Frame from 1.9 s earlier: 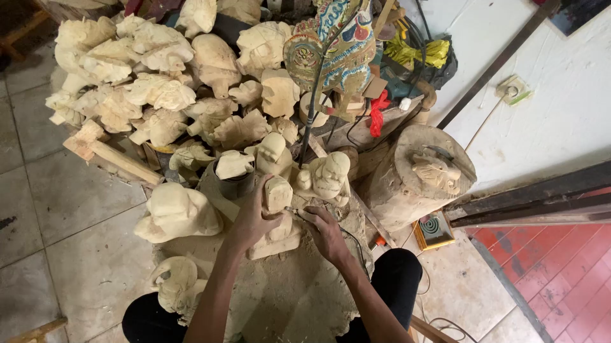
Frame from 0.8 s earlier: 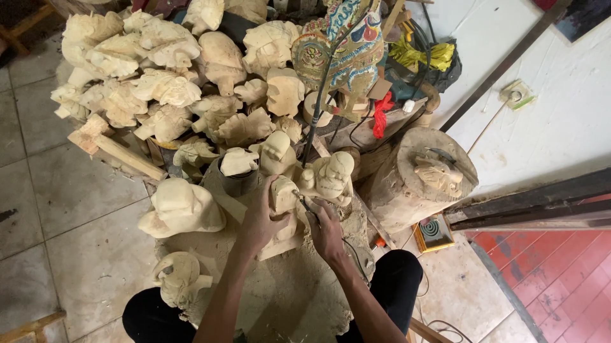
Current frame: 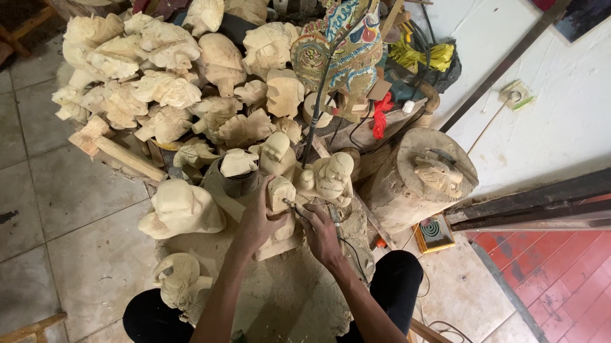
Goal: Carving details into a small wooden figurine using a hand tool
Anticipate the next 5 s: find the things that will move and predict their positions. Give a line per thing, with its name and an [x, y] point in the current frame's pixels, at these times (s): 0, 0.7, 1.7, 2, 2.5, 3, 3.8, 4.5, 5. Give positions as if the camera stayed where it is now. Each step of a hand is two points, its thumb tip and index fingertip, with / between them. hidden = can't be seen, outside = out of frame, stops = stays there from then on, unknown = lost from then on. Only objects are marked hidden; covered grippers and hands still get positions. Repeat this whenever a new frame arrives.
left hand: [291, 219]/[274, 176] [291, 216]/[275, 174] [289, 215]/[274, 171] [286, 214]/[271, 172] [287, 211]/[269, 167] [287, 213]/[272, 171] [284, 210]/[267, 169] [285, 216]/[266, 172] [264, 195]/[264, 169]
right hand: [300, 218]/[298, 212] [306, 212]/[304, 203] [305, 209]/[302, 199] [302, 210]/[299, 202] [298, 220]/[294, 211] [302, 211]/[299, 203] [300, 217]/[296, 209] stops

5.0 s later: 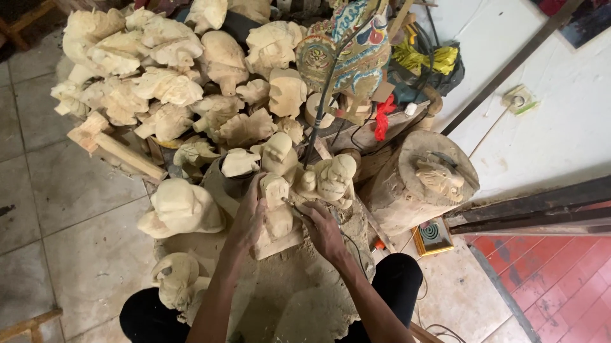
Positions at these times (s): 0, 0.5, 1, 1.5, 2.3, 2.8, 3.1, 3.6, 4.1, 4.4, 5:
corded rotary carving tool: [302, 212] [300, 215] [300, 210] [301, 207] [304, 204] [300, 210] [303, 203] [299, 203] [301, 200] stops
left hand: [266, 196]/[266, 170] [265, 195]/[264, 169] [267, 202]/[266, 172] [270, 203]/[269, 174] [271, 202]/[271, 173] [269, 202]/[269, 171] [270, 203]/[269, 173] [271, 204]/[267, 172] [276, 206]/[269, 174] [277, 202]/[267, 169] [284, 200]/[273, 165]
right hand: [300, 217]/[297, 208] [300, 218]/[295, 211] [300, 215]/[296, 206] [300, 210]/[294, 201] [302, 207]/[298, 199] [301, 213]/[293, 205] [303, 207]/[297, 197] [296, 209]/[291, 198] [301, 207]/[294, 193] [302, 204]/[297, 188] [302, 204]/[297, 187]

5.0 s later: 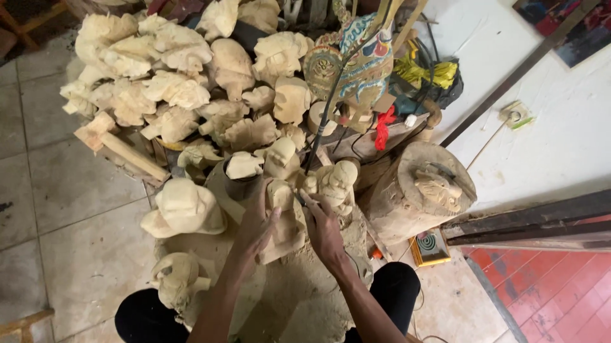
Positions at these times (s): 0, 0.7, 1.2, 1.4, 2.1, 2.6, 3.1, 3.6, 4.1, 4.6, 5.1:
left hand: [288, 202]/[278, 168] [285, 205]/[277, 173] [283, 206]/[274, 175] [284, 206]/[274, 175] [287, 211]/[277, 178] [285, 211]/[280, 179] [284, 210]/[278, 178] [280, 209]/[284, 179] stops
right hand: [305, 208]/[300, 191] [302, 209]/[296, 193] [300, 214]/[292, 198] [301, 212]/[296, 197] [310, 210]/[306, 192] [309, 214]/[307, 198] [303, 218]/[302, 204] [309, 212]/[306, 198] [310, 211]/[306, 201] [307, 216]/[302, 206] [308, 217]/[304, 207]

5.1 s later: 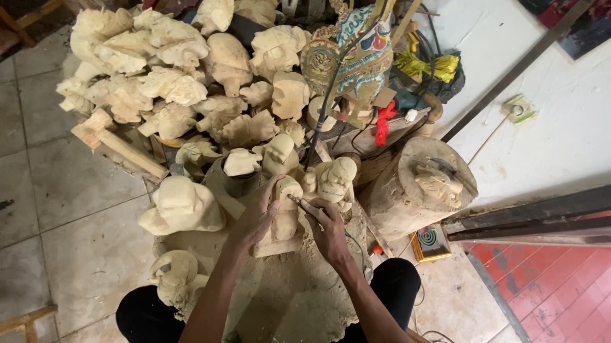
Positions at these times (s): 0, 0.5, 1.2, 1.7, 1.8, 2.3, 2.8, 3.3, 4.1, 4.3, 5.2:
corded rotary carving tool: [308, 209] [306, 214] [306, 215] [308, 207] [309, 207] [310, 210] [313, 210] [313, 212] [311, 222] [312, 224] [311, 227]
right hand: [308, 215]/[303, 204] [305, 221]/[301, 213] [304, 221]/[299, 211] [304, 211]/[299, 200] [303, 213]/[298, 203] [304, 215]/[297, 203] [306, 216]/[297, 206] [303, 219]/[296, 209] [305, 229]/[295, 219] stops

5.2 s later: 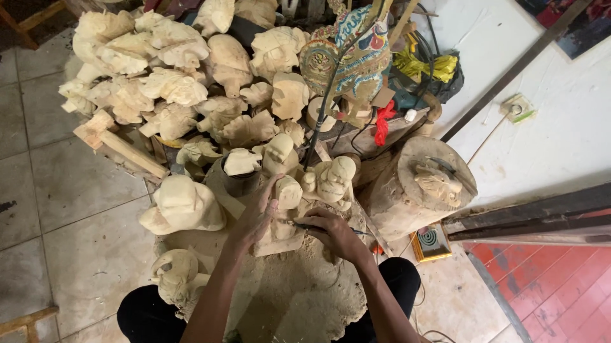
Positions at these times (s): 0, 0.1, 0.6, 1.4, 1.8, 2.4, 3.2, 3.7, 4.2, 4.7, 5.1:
corded rotary carving tool: [311, 226] [314, 225] [317, 227] [314, 222] [311, 220] [312, 223] [307, 206] [307, 204] [306, 205] [312, 205] [312, 206]
left hand: [277, 201]/[287, 175] [277, 201]/[286, 175] [279, 200]/[286, 173] [281, 201]/[287, 175] [281, 200]/[287, 174] [281, 199]/[286, 173] [278, 203]/[284, 175] [281, 206]/[281, 176] [286, 203]/[280, 175] [286, 200]/[280, 172] [289, 207]/[282, 172]
right hand: [307, 232]/[297, 222] [308, 229]/[299, 218] [309, 232]/[303, 220] [306, 230]/[297, 218] [302, 229]/[292, 217] [301, 232]/[292, 223] [304, 215]/[302, 203] [307, 210]/[304, 196] [305, 213]/[301, 196] [309, 206]/[306, 191] [309, 206]/[306, 193]

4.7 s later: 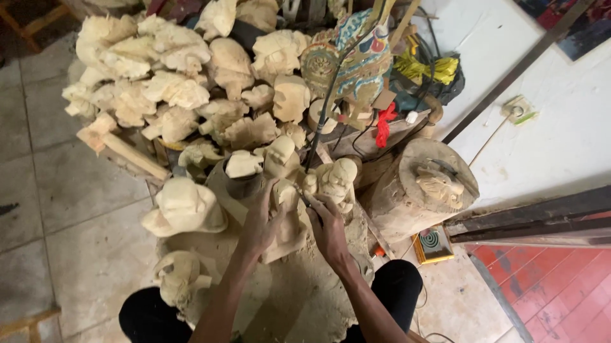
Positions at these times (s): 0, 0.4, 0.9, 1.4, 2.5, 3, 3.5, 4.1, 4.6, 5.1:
rough wooden figurine with square base: [286, 219] [286, 217] [287, 213] [280, 198] stops
corded rotary carving tool: [311, 207] [311, 208] [307, 212] [321, 207] [306, 213] [301, 217] [304, 214] [304, 210] [306, 208] [311, 207]
left hand: [285, 202]/[278, 174] [288, 208]/[281, 174] [294, 211]/[285, 175] [289, 211]/[274, 175] [290, 207]/[272, 179] stops
right hand: [308, 208]/[305, 193] [308, 208]/[305, 194] [302, 214]/[299, 201] [319, 212]/[316, 196] [303, 214]/[296, 207] [299, 220]/[294, 211] [300, 215]/[295, 206] [301, 214]/[297, 206] [303, 211]/[301, 202] [306, 210]/[305, 207]

